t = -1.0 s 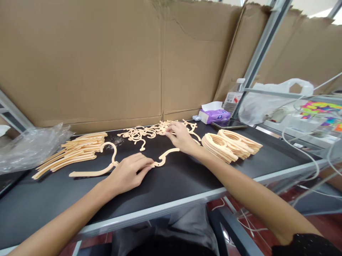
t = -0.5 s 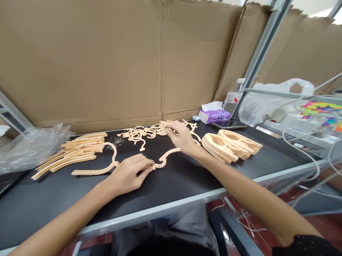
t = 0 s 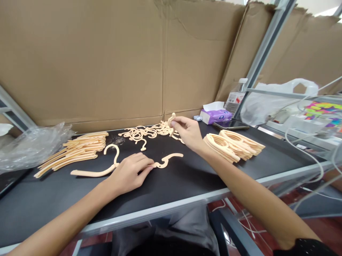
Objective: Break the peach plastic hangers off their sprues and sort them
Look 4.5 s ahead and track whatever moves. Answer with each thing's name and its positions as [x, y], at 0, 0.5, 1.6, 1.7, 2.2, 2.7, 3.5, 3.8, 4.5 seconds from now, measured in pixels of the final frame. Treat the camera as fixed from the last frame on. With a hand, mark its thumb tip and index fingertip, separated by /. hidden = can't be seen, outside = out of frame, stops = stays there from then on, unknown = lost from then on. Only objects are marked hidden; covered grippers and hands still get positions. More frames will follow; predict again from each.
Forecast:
peach plastic hanger: [115, 166] [116, 168] [118, 170] [118, 170] [127, 169] [134, 149] [130, 130] [138, 131] [154, 133]
small curved peach sprue piece: [172, 119] [151, 145] [139, 144] [139, 144] [123, 135] [123, 136] [121, 136] [128, 139] [125, 137]
left hand: [151, 167]/[154, 166] [148, 158]/[147, 154] [136, 150]/[134, 158] [135, 150]/[134, 158] [123, 141]/[124, 138] [124, 142]/[124, 144] [125, 140]/[126, 139] [132, 144]/[133, 144] [129, 140]/[127, 139]
right hand: [171, 123]/[168, 125] [150, 144]/[151, 146] [140, 152]/[138, 148] [140, 152]/[139, 148] [135, 173]/[137, 169] [152, 150]/[153, 153] [150, 136]/[150, 137] [135, 148]/[134, 148] [147, 137]/[147, 141]

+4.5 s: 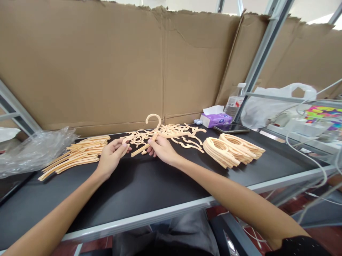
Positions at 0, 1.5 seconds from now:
peach plastic hanger: [155, 137] [161, 132]
left hand: [130, 143]/[129, 142] [137, 154]/[137, 156]
right hand: [148, 141]/[148, 144] [154, 137]/[154, 139]

